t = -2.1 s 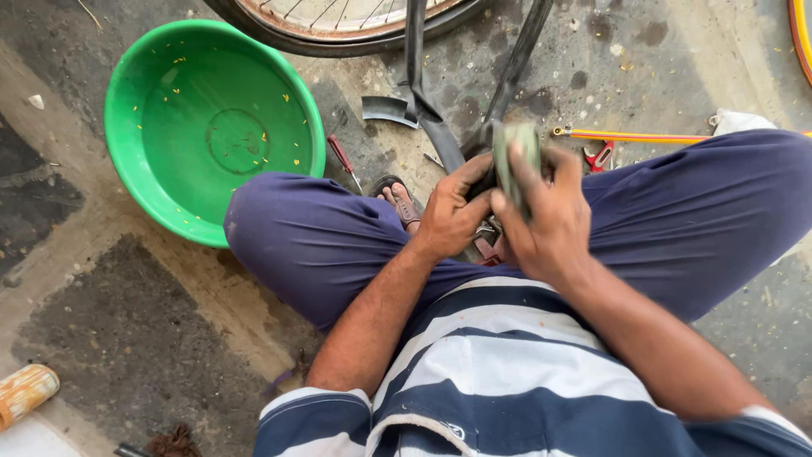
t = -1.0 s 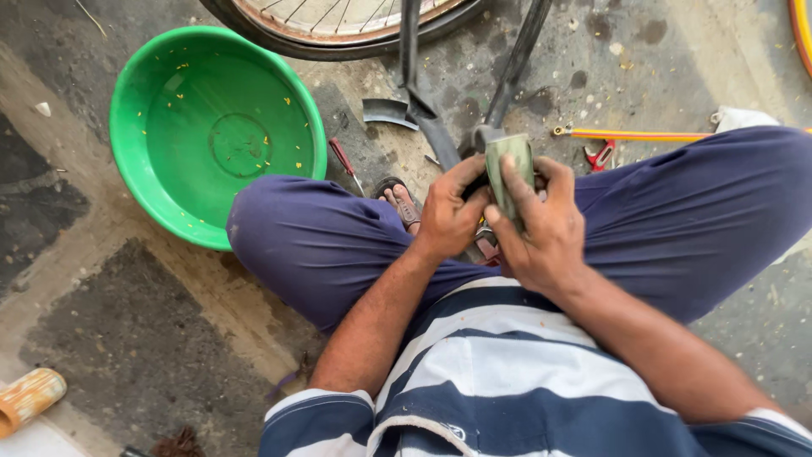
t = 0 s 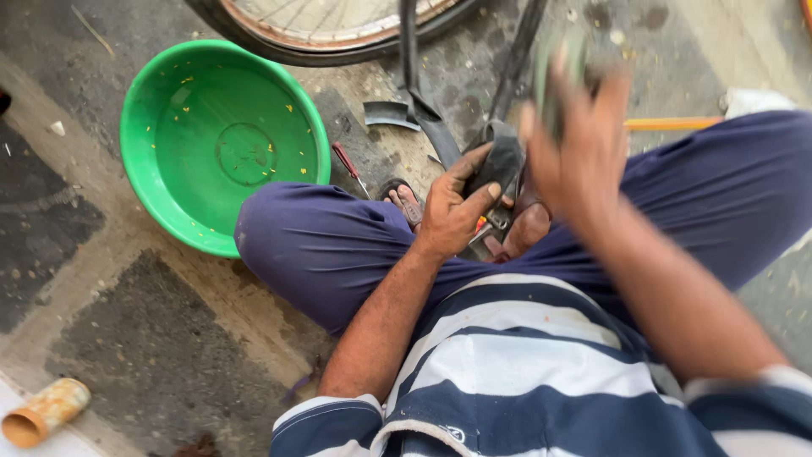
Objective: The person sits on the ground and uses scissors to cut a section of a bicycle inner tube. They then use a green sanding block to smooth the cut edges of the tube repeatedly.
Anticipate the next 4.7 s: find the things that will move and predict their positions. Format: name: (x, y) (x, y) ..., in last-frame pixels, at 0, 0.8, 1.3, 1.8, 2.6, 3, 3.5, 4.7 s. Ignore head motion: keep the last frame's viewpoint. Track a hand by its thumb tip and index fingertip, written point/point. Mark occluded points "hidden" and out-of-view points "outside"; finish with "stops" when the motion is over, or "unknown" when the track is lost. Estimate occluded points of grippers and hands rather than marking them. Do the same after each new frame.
green sanding block: (560, 83) (609, 34) (555, 85) (529, 129) (553, 86) (559, 72) (565, 103) (536, 73)
black bicycle inner tube: (500, 155) (498, 153) (509, 155) (497, 172) (497, 164) (502, 157) (496, 160) (490, 157)
left hand: (498, 187)/(501, 148) (492, 184)/(494, 145) (504, 198)/(508, 168) (502, 195)/(512, 184) (504, 193)/(505, 188) (502, 193)/(505, 178) (498, 188)/(501, 166) (498, 190)/(502, 163)
right hand: (515, 138)/(538, 78) (566, 87)/(573, 65) (535, 127)/(524, 110) (517, 163)/(509, 140) (533, 132)/(558, 81) (536, 124)/(561, 78) (537, 131)/(562, 82) (513, 131)/(532, 84)

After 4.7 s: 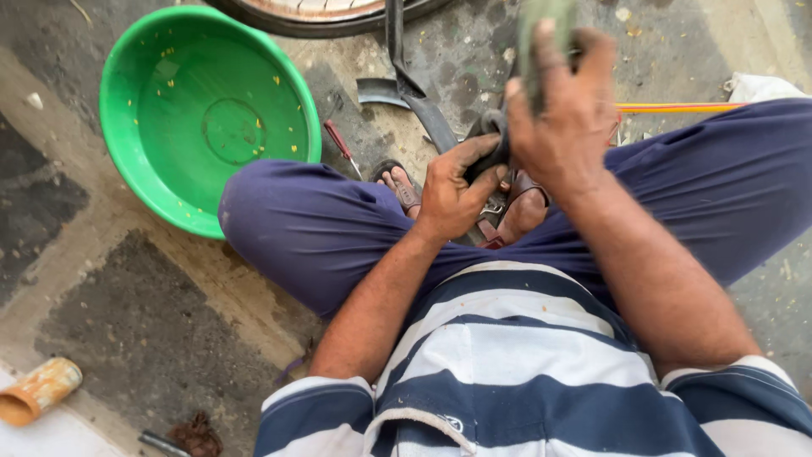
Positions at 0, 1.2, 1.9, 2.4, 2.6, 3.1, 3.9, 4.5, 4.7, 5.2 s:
green sanding block: (543, 44) (555, 101) (572, 23) (513, 127) outside (527, 53) (571, 28) (537, 44) (519, 139) (527, 72)
left hand: (499, 172)/(504, 144) (494, 175)/(503, 139) (492, 177)/(496, 129) (496, 171)/(500, 125) (492, 171)/(498, 125) (496, 173)/(500, 135) (493, 171)/(502, 139) (494, 171)/(505, 144) (491, 165)/(500, 141) (491, 162)/(496, 149)
right hand: (517, 109)/(539, 57) (536, 142)/(555, 95) (534, 73)/(556, 27) (511, 131)/(528, 75) (544, 64)/(552, 22) (503, 102)/(502, 85) (533, 77)/(556, 27) (518, 96)/(535, 44) (512, 149)/(527, 103) (506, 115)/(528, 67)

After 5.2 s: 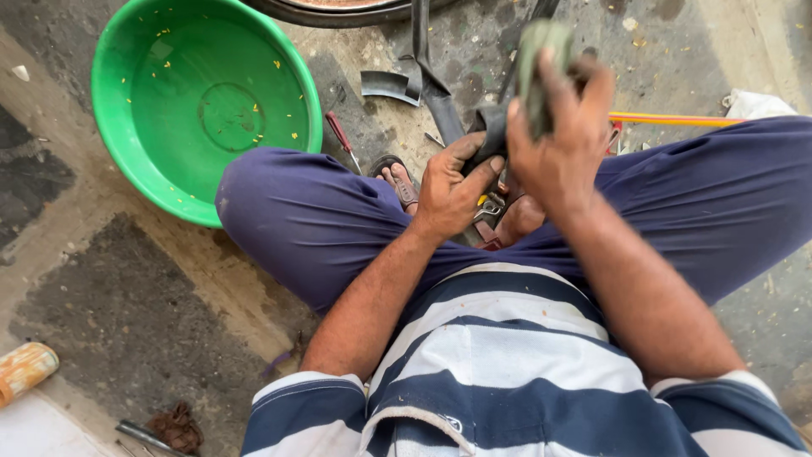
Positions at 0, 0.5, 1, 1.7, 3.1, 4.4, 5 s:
green sanding block: (542, 74) (549, 108) (535, 95) (537, 108) (520, 161) (610, 44) (558, 88)
black bicycle inner tube: (492, 131) (491, 126) (493, 128) (496, 134) (490, 134) (510, 141) (501, 134)
left hand: (498, 163)/(503, 150) (495, 160)/(502, 137) (502, 170)/(513, 135) (500, 168)/(513, 147) (501, 174)/(516, 152) (497, 181)/(520, 150) (502, 174)/(508, 163)
right hand: (517, 116)/(544, 69) (523, 130)/(551, 87) (516, 131)/(541, 83) (522, 129)/(547, 77) (526, 147)/(544, 108) (557, 110)/(593, 64) (534, 125)/(566, 82)

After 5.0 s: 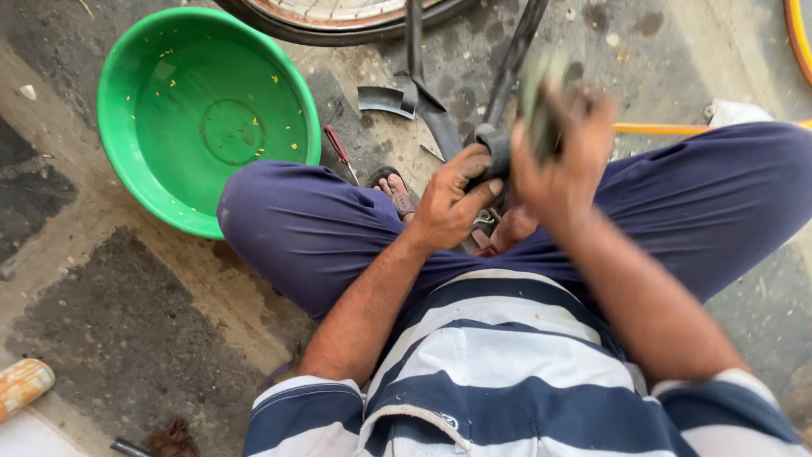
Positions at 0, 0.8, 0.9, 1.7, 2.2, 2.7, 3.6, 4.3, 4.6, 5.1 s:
green sanding block: (546, 104) (557, 48) (563, 105) (523, 146) (529, 90) (576, 67) (531, 118) (522, 89) (533, 83) (531, 37)
black bicycle inner tube: (494, 149) (498, 141) (502, 140) (485, 133) (485, 140) (503, 142) (491, 140) (487, 144) (487, 146) (502, 143)
left hand: (495, 187)/(501, 176) (498, 181)/(510, 150) (498, 179)/(508, 145) (492, 173)/(498, 140) (492, 176)/(497, 154) (500, 173)/(503, 159) (494, 179)/(507, 156) (488, 180)/(496, 150) (484, 183)/(497, 146) (485, 192)/(502, 151)
right hand: (524, 139)/(552, 99) (527, 110)/(557, 62) (532, 128)/(557, 80) (517, 151)/(532, 101) (509, 133)/(535, 88) (535, 132)/(559, 83) (518, 132)/(539, 88) (497, 130)/(501, 110) (513, 150)/(512, 108) (548, 116)/(530, 89)

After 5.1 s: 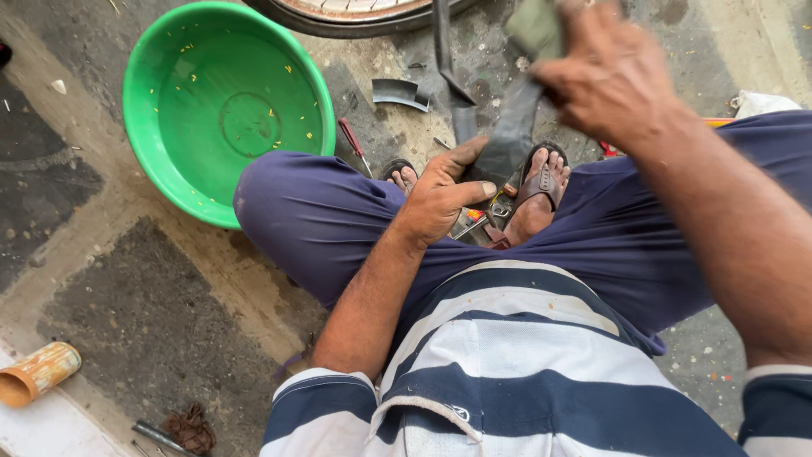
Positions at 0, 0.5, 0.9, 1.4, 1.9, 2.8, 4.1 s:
green sanding block: (538, 32) (550, 92) (525, 117) (515, 69) (553, 36) (508, 133) (568, 34)
black bicycle inner tube: (507, 140) (494, 137) (489, 136) (487, 141) (491, 137) (480, 145) (499, 134)
left hand: (490, 189)/(507, 148) (493, 186)/(503, 143) (494, 184)/(502, 138) (494, 190)/(501, 140) (486, 183)/(500, 146) (485, 185)/(504, 151) (496, 173)/(505, 135)
right hand: (556, 112)/(538, 85) (542, 135)/(561, 78) (521, 127)/(534, 79) (508, 117)/(525, 67) (518, 93)/(541, 43) (507, 142)/(524, 94) (527, 102)/(550, 44)

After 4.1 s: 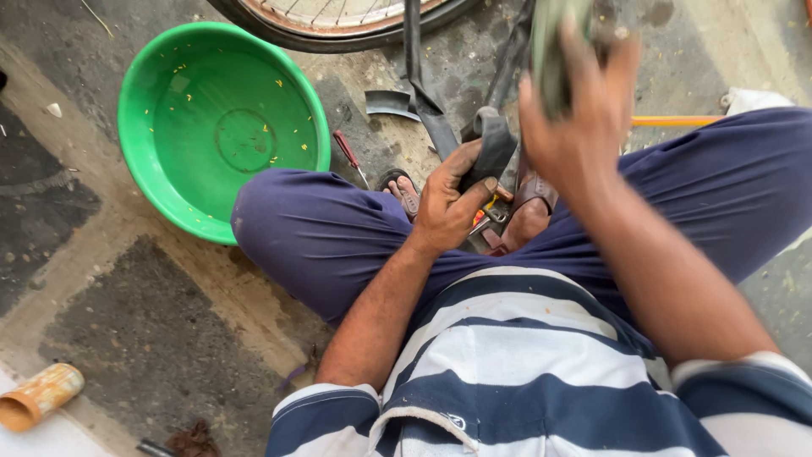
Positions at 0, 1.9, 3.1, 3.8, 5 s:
green sanding block: (557, 48) (559, 87) (521, 108) stops
black bicycle inner tube: (492, 143) (472, 102) (477, 43) (527, 4) (513, 28)
left hand: (491, 183)/(499, 144) (472, 143)/(476, 94) (474, 100)/(453, 21) (491, 53)/(468, 12) (455, 85)/(461, 73)
right hand: (519, 112)/(540, 57) (561, 65)/(584, 56) (484, 145)/(482, 140) (540, 71)/(541, 63) (493, 128)/(510, 93)

